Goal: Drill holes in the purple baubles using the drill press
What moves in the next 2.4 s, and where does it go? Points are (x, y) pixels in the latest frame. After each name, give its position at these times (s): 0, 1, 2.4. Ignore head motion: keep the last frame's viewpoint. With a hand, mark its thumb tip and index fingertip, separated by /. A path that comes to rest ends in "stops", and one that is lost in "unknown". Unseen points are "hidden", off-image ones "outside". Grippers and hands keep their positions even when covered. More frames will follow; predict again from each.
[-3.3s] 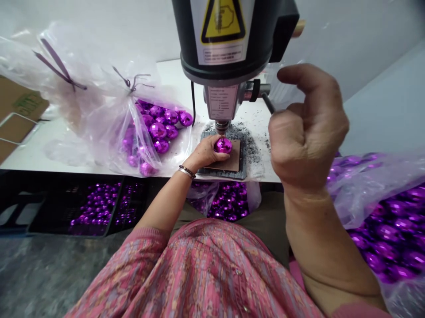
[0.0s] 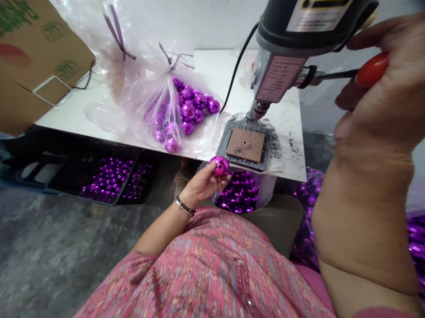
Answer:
shiny purple bauble: (220, 166) (236, 166) (233, 144)
drill press lever with red knob: (361, 73) (350, 84) (344, 85)
left hand: (220, 160)/(223, 166) (243, 180)/(239, 156) (243, 151)/(236, 139)
right hand: (399, 22)/(343, 42) (390, 53)/(340, 57) (379, 56)/(335, 69)

